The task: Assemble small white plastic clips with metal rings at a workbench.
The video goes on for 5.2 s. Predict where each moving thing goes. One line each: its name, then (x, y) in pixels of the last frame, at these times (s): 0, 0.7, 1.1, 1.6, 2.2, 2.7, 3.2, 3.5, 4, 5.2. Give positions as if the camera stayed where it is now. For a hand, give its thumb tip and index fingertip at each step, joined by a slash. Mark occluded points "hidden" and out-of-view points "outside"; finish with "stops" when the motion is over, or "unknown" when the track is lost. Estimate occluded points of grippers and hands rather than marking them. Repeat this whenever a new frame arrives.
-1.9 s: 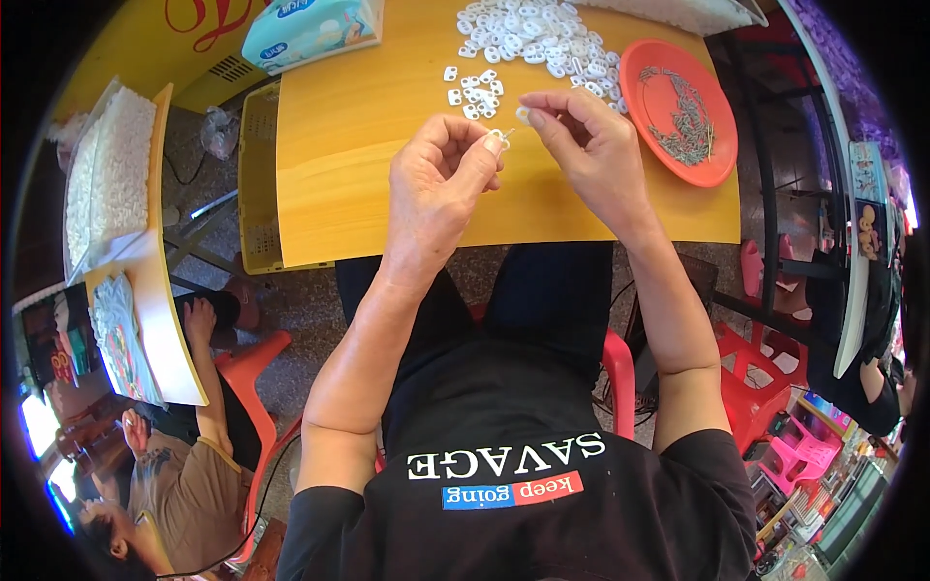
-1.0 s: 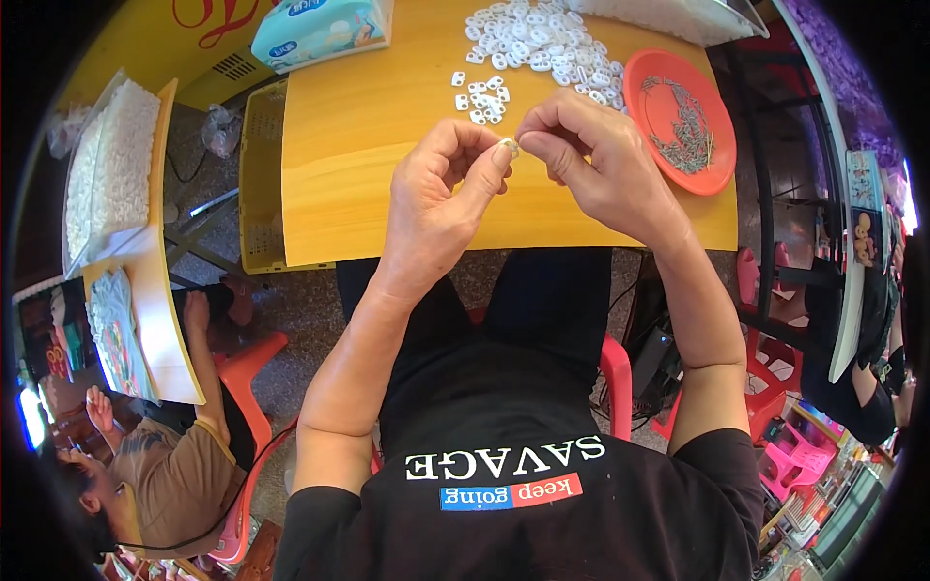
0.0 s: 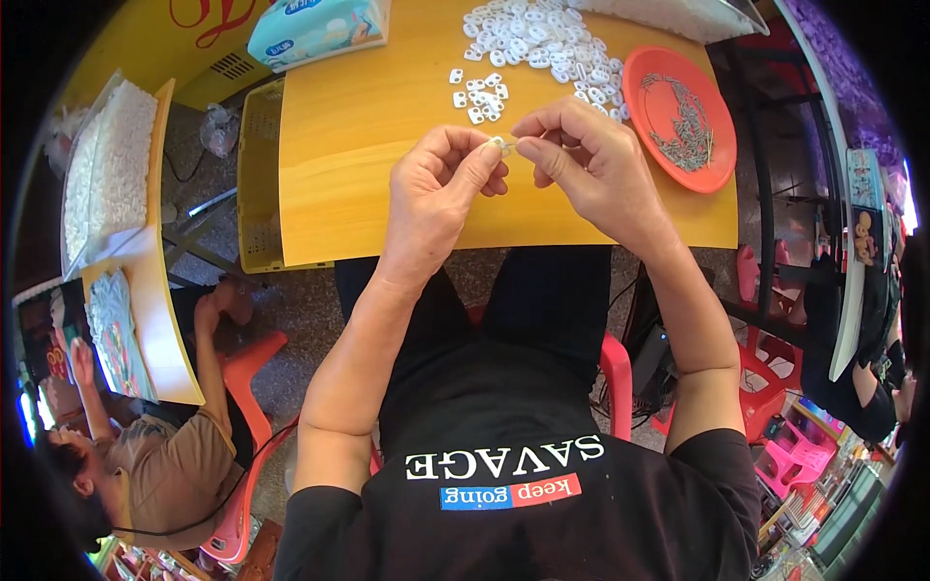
small white plastic clip insert with metal spring: (500, 144) (508, 145) (500, 146) (511, 149) (486, 159) (488, 156) (498, 149) (500, 148) (495, 146) (506, 148)
white oval plastic clip shell: (517, 141) (518, 141) (524, 141) (522, 147) (532, 135) (528, 128) (524, 136) (521, 130) (537, 136) (521, 141)
left hand: (497, 145)/(496, 148) (509, 148)/(505, 151) (497, 147)/(497, 154) (511, 153)/(506, 159) (479, 161)/(482, 163) (484, 157)/(484, 161) (493, 150)/(491, 154) (493, 151)/(493, 156) (487, 146)/(488, 153) (502, 152)/(501, 155)
right hand: (528, 142)/(531, 137) (521, 141)/(527, 141) (534, 142)/(538, 133) (530, 150)/(536, 147) (567, 123)/(567, 116) (533, 136)/(535, 125) (536, 136)/(529, 126) (536, 130)/(530, 118) (543, 142)/(544, 127) (527, 142)/(535, 136)

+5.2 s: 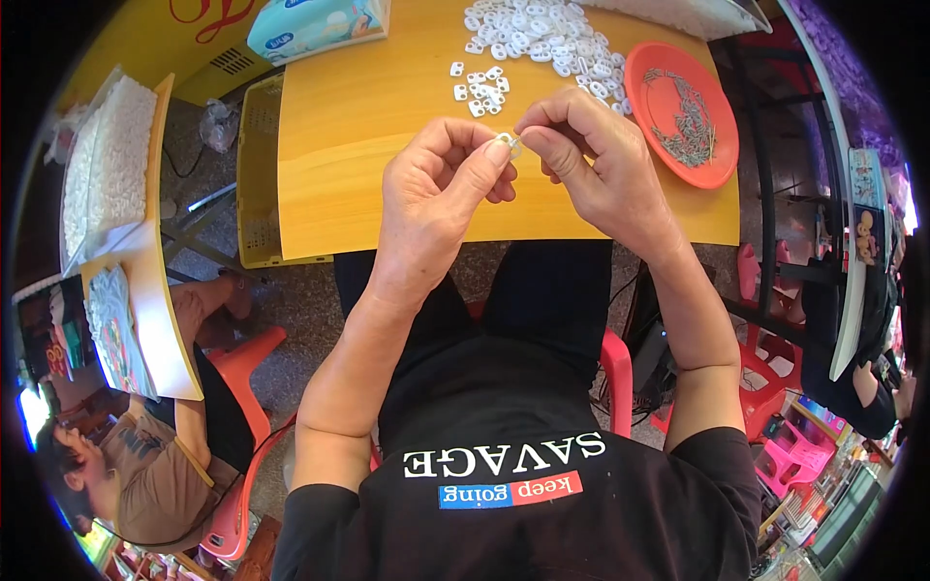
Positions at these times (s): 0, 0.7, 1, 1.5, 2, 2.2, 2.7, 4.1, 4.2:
small white plastic clip insert with metal spring: (507, 141) (515, 145) (514, 142) (511, 140) (514, 149) (514, 147) (509, 144) (477, 137) (472, 136)
white oval plastic clip shell: (522, 134) (526, 141) (525, 137) (532, 135) (525, 144) hidden hidden (546, 139) (546, 139)
left hand: (502, 144)/(501, 148) (512, 148)/(510, 151) (510, 146)/(510, 151) (507, 142)/(506, 145) (510, 152)/(508, 155) (512, 151)/(510, 153) (506, 149)/(502, 152) (468, 138)/(471, 142) (463, 138)/(467, 141)
right hand: (528, 134)/(536, 129) (534, 146)/(544, 139) (532, 145)/(538, 138) (540, 134)/(538, 122) (538, 144)/(544, 136) (534, 144)/(540, 141) (529, 133)/(539, 146) (567, 101)/(571, 99) (570, 103)/(575, 99)

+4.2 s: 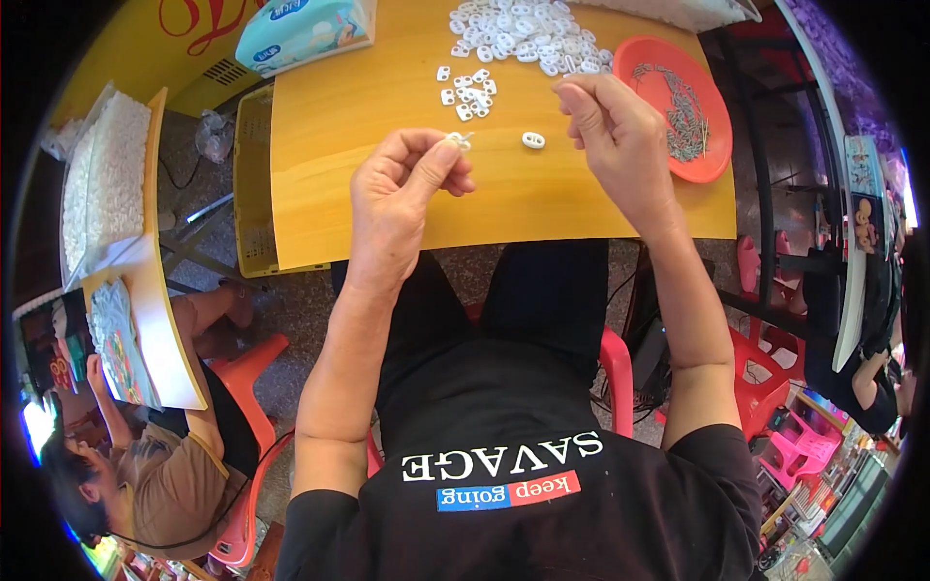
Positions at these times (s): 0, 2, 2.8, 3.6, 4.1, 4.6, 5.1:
small white plastic clip insert with metal spring: (458, 141) (495, 144) (488, 143) (489, 141) (488, 146) (458, 179) (309, 131)
white oval plastic clip shell: (533, 139) (512, 127) (502, 128) (495, 132) (492, 136) (458, 176) (309, 129)
left hand: (448, 143)/(453, 146) (489, 146)/(487, 140) (483, 144)/(481, 150) (488, 142)/(486, 147) (471, 142)/(486, 129) (470, 188)/(501, 157) (325, 132)/(324, 106)
right hand: (555, 103)/(560, 98) (538, 122)/(521, 120) (517, 134)/(519, 121) (508, 140)/(510, 133) (513, 135)/(506, 107) (488, 173)/(481, 103) (510, 111)/(501, 95)

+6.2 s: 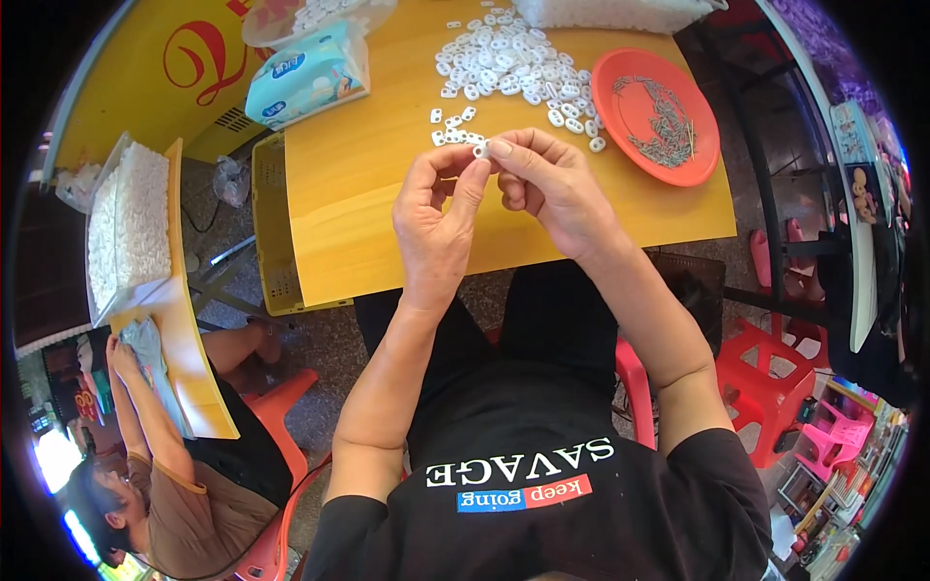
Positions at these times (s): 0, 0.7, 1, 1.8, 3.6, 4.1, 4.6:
small white two-hole plastic clip insert: (480, 151) (483, 170) (497, 171) (528, 186) stops
left hand: (477, 164)/(472, 154) (478, 180)/(483, 166) (486, 179)/(486, 169) (522, 190)/(520, 183) stops
right hand: (504, 142)/(497, 150) (499, 160)/(487, 152) (510, 175)/(503, 149) (655, 143)/(658, 138) (651, 107)/(639, 101) (660, 104)/(644, 99) (656, 102)/(650, 100)

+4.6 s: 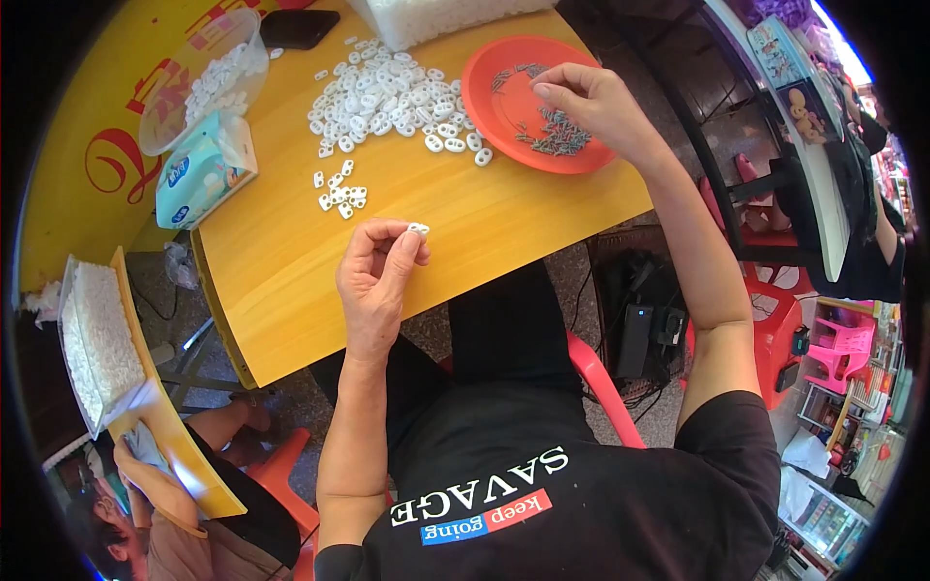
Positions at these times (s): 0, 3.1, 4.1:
right hand: (540, 88)/(535, 87) (539, 107)/(541, 97) (511, 91)/(503, 77)

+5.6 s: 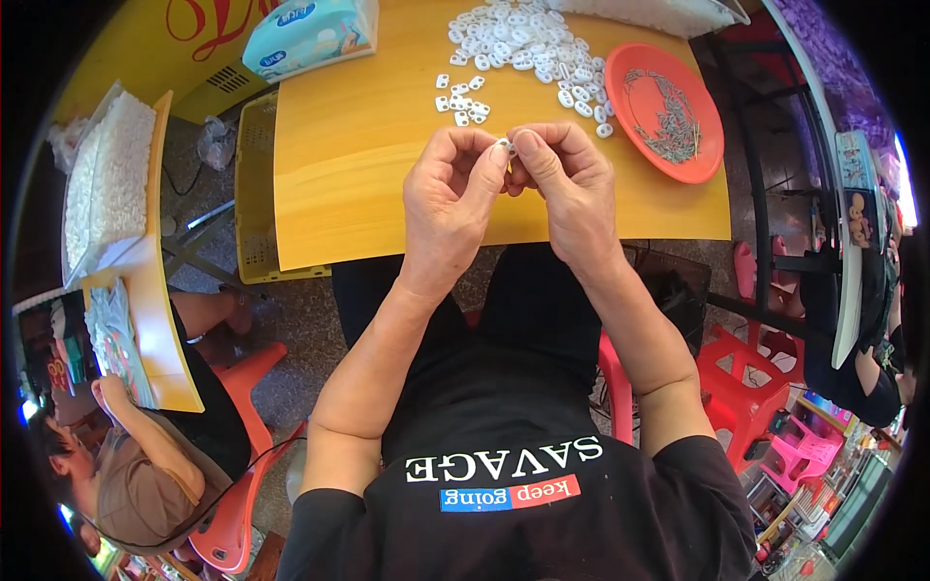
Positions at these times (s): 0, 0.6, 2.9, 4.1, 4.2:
small white two-hole plastic clip insert: (504, 145) (489, 142) hidden (484, 125) (490, 129)
thin metal spring pin: (511, 151) (499, 141) hidden (494, 120) (500, 126)
white oval plastic clip shell: hidden hidden (535, 98) (518, 120) (513, 126)
left hand: (504, 151)/(502, 151) (483, 142)/(483, 143) unknown
right hand: (525, 136)/(516, 140) (522, 131)/(507, 125) (542, 101)/(548, 98) (539, 120)/(513, 103) (528, 128)/(508, 110)

